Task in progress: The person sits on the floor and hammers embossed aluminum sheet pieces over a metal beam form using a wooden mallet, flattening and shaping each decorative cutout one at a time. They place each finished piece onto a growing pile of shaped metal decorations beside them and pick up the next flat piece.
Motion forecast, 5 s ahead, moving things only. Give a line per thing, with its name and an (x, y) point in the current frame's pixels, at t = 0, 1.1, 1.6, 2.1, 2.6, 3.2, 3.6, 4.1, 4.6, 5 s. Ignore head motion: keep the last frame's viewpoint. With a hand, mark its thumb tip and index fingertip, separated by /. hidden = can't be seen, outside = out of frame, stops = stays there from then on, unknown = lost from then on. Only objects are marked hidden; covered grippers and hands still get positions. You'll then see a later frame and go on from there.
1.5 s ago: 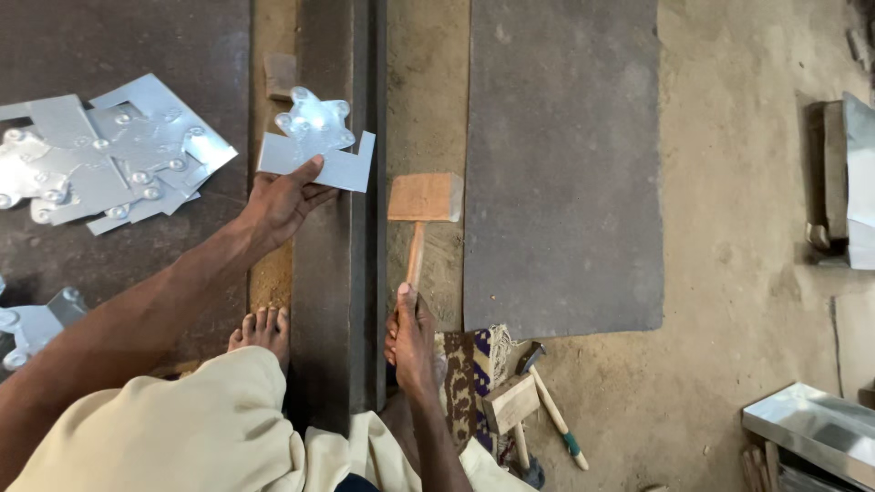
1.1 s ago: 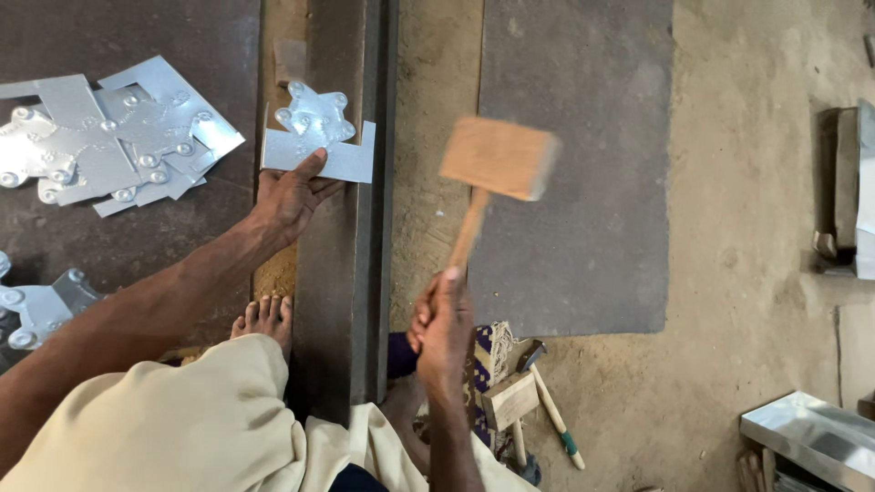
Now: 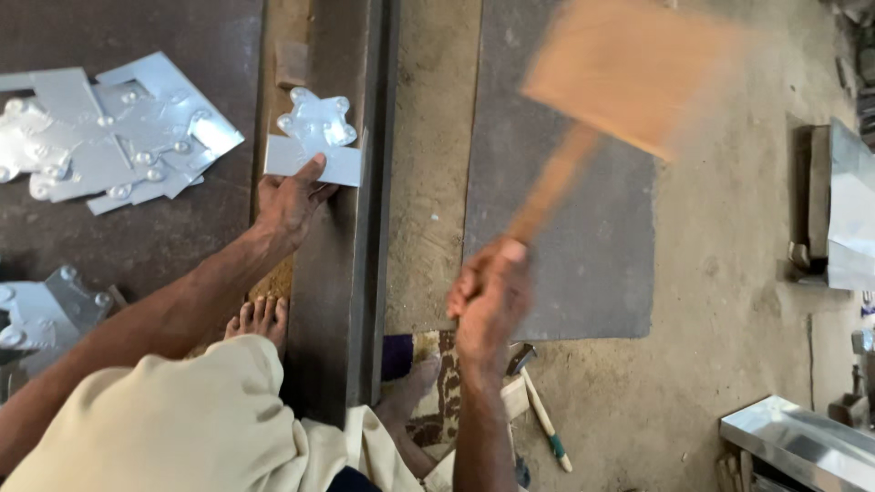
wooden mallet: (629, 75) (426, 182) (402, 174) (444, 184) (478, 120) (523, 38) (427, 108) (589, 14) (465, 114) (588, 80)
embossed aluminum cutout: (316, 139) (317, 149) (323, 140) (352, 154) (351, 148) (354, 145) (352, 147) (352, 134) stops
left hand: (324, 157)/(318, 148) (318, 164)/(310, 163) (282, 124)/(300, 146) (330, 133)/(335, 145) (334, 125)/(327, 137) (337, 117)/(319, 132) (332, 118)/(328, 125) (335, 113)/(328, 126) (338, 119)/(329, 130) (330, 116)/(320, 127)
right hand: (505, 263)/(475, 276) (407, 264)/(388, 294) (400, 259)/(385, 293) (424, 276)/(407, 297) (449, 248)/(422, 267) (462, 212)/(436, 237) (411, 224)/(401, 243) (487, 224)/(457, 242) (417, 240)/(408, 263) (497, 274)/(465, 282)

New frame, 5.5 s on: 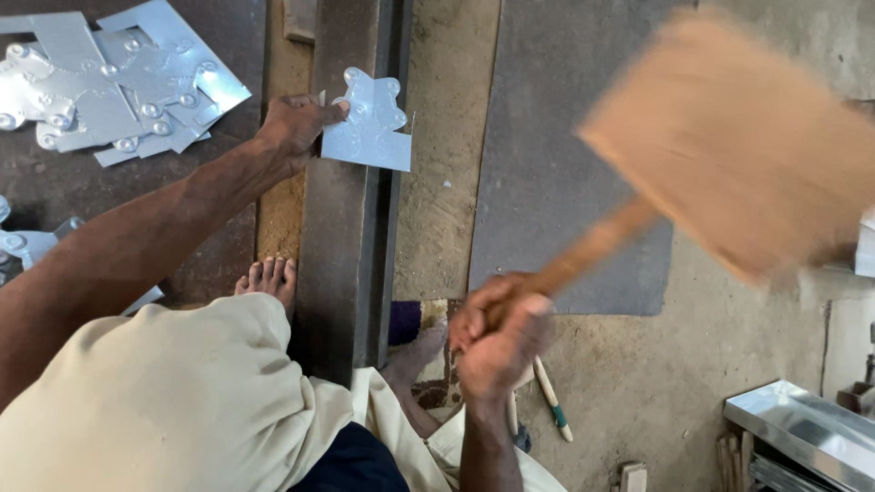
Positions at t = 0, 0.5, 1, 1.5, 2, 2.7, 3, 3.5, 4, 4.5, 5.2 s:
wooden mallet: (731, 148) (557, 107) (610, 96) (613, 145) (438, 106) (440, 207) (441, 208) (440, 198) stops
embossed aluminum cutout: (368, 123) (368, 125) (369, 128) (367, 133) (363, 158) outside outside outside hidden hidden hidden
embossed aluminum cutout: (178, 61) (178, 61) (178, 61) (178, 61) (178, 61) (178, 61) (178, 61) (178, 61) (178, 61) (171, 45) (307, 111)
left hand: (352, 102)/(345, 113) (353, 98)/(349, 107) (353, 104)/(345, 114) (354, 112)/(344, 124) (353, 138)/(343, 153) outside outside (76, 123)/(42, 14) (191, 90)/outside (199, 76)/outside (262, 73)/(267, 59)
right hand: (528, 312)/(489, 301) (487, 264)/(461, 282) (487, 255)/(462, 263) (463, 257)/(451, 275) (419, 229)/(417, 250) (399, 276)/(401, 299) (402, 278)/(404, 295) (399, 274)/(404, 289) (398, 278)/(407, 292) (395, 274)/(405, 291) (399, 271)/(401, 288)

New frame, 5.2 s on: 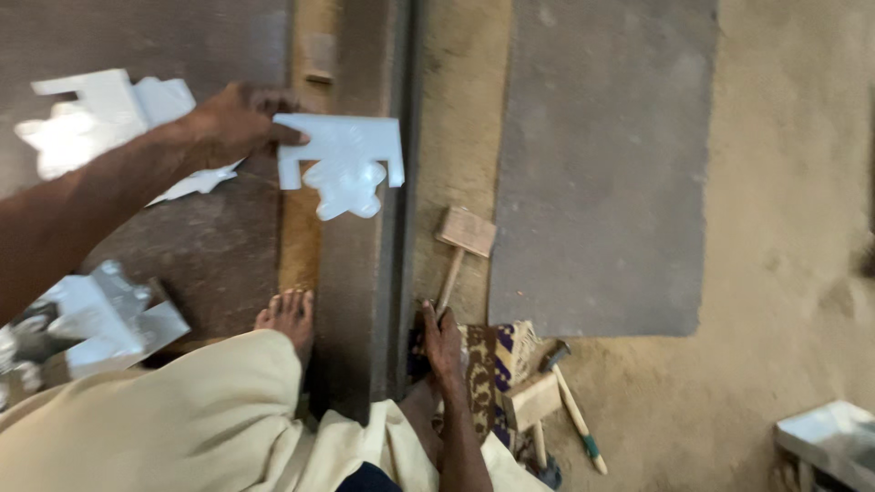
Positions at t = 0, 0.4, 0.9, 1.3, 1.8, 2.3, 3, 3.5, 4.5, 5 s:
wooden mallet: (466, 231) (468, 230) (473, 198) (762, 221) (680, 192) (460, 164) (495, 195) (477, 207) (642, 193) (819, 122)
embossed aluminum cutout: (342, 160) (339, 198) (336, 197) (334, 199) (337, 196) (344, 194) (342, 189) (353, 133) (349, 143) (347, 144)
left hand: (306, 135)/(310, 121) (353, 169)/(356, 148) (358, 174)/(361, 153) (355, 173)/(359, 154) (364, 171)/(369, 154) (368, 175)/(363, 154) (365, 170)/(353, 156) (359, 146)/(365, 140) (353, 160)/(358, 154) (349, 163)/(350, 156)
right hand: (429, 305)/(430, 321) (460, 290)/(443, 304) (453, 286)/(436, 306) (568, 351)/(523, 336) (538, 300)/(500, 299) (433, 264)/(418, 286) (468, 288)/(459, 317) (455, 302)/(438, 329) (531, 292)/(493, 297) (578, 300)/(534, 298)

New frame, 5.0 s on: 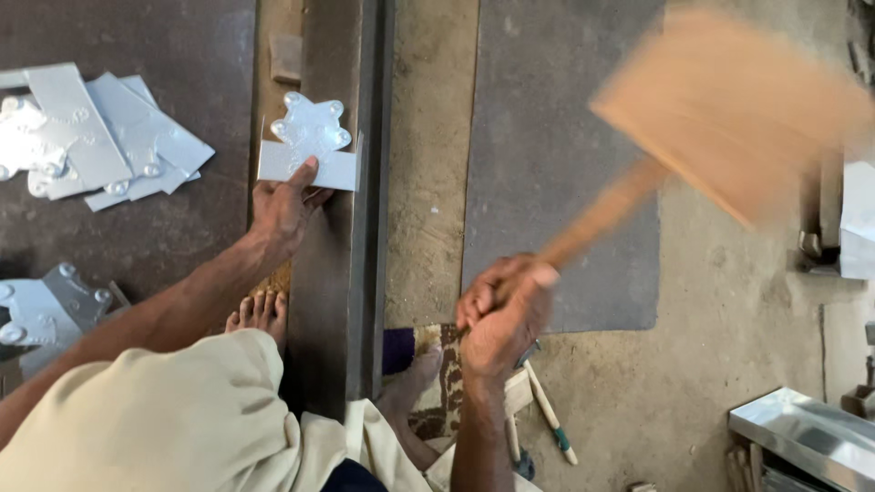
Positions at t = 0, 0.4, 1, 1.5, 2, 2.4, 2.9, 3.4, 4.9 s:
wooden mallet: (731, 116) (482, 186) (398, 166) (403, 162) (455, 193) (446, 183) (611, 132) (455, 124) (439, 196)
embossed aluminum cutout: (309, 145) (310, 144) (310, 141) (320, 138) (357, 160) (356, 162) stops
left hand: (311, 161)/(312, 156) (313, 160)/(310, 148) (311, 154)/(313, 133) (303, 113)/(307, 119) (340, 136)/(339, 148) (338, 142)/(332, 156) (339, 144)/(335, 153) (342, 146)/(337, 151) (335, 161)/(330, 165)
right hand: (534, 286)/(494, 287) (443, 274)/(420, 295) (398, 256)/(387, 295) (402, 256)/(385, 288) (429, 278)/(411, 303) (421, 275)/(402, 297) (477, 245)/(439, 255) (435, 246)/(414, 273) (421, 304)/(404, 326)

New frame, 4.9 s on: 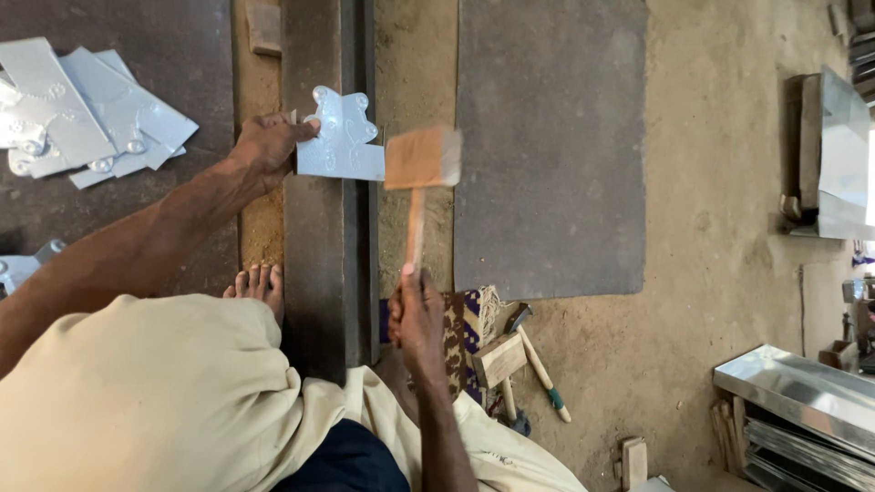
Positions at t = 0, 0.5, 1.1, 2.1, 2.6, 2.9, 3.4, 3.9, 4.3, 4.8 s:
wooden mallet: (422, 160) (517, 158) (372, 151) (447, 113) (484, 105) (401, 173) (422, 210) stops
embossed aluminum cutout: (342, 137) (340, 140) (325, 137) (336, 160) (337, 168) (337, 158) (23, 168) outside stops
embossed aluminum cutout: (38, 109) (38, 109) (38, 109) (38, 109) (38, 109) (38, 109) (38, 109) (38, 109) (38, 109) outside
left hand: (317, 130)/(313, 135) (323, 119)/(317, 124) (325, 121)/(311, 125) (321, 142)/(316, 150) (325, 153)/(324, 160) (323, 146)/(326, 152) outside/(12, 148) outside (75, 143)/(13, 20) (264, 303)/(264, 270)
right hand: (411, 267)/(396, 289) (416, 270)/(412, 287) (392, 253)/(390, 266) (431, 247)/(423, 261) (441, 260)/(430, 282) (404, 279)/(400, 292) (410, 279)/(407, 300) (406, 277)/(409, 299) (404, 282)/(405, 298) (403, 288)/(407, 307)

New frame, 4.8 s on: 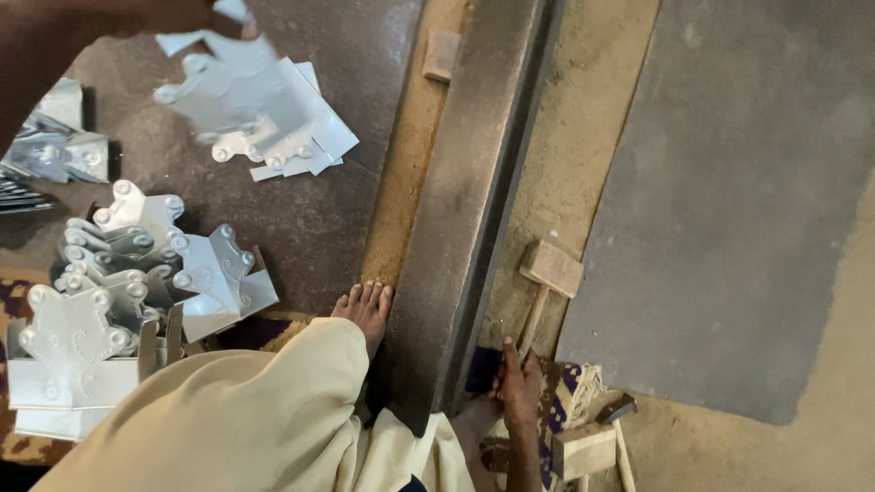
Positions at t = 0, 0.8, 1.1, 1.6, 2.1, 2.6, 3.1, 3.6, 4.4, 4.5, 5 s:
wooden mallet: (551, 268) (567, 247) (559, 231) (808, 227) (688, 202) (719, 222) (631, 169) (592, 249) (808, 283) (542, 170) (620, 189)
embossed aluminum cutout: (235, 85) (434, 190) (432, 191) (435, 193) (437, 195) (442, 191) (445, 187) (491, 139) (459, 133) (455, 129) (459, 137)
left hand: (378, 312)/(386, 282) (386, 297)/(387, 280) (388, 294)/(390, 274) (446, 213)/(457, 182) (475, 187)/(477, 155) (471, 183)/(474, 156) (473, 177)/(471, 149) (484, 144)/(491, 134) (468, 157)/(463, 151) (469, 157)/(463, 147) (470, 160)/(462, 128)
right hand: (509, 340)/(507, 360) (522, 329)/(506, 354) (509, 323)/(495, 340) (641, 370)/(590, 358) (588, 317)/(541, 337) (600, 307)/(547, 311) (552, 305)/(539, 330) (525, 333)/(514, 356) (614, 341)/(561, 332) (543, 285)/(518, 302) (570, 284)/(532, 300)

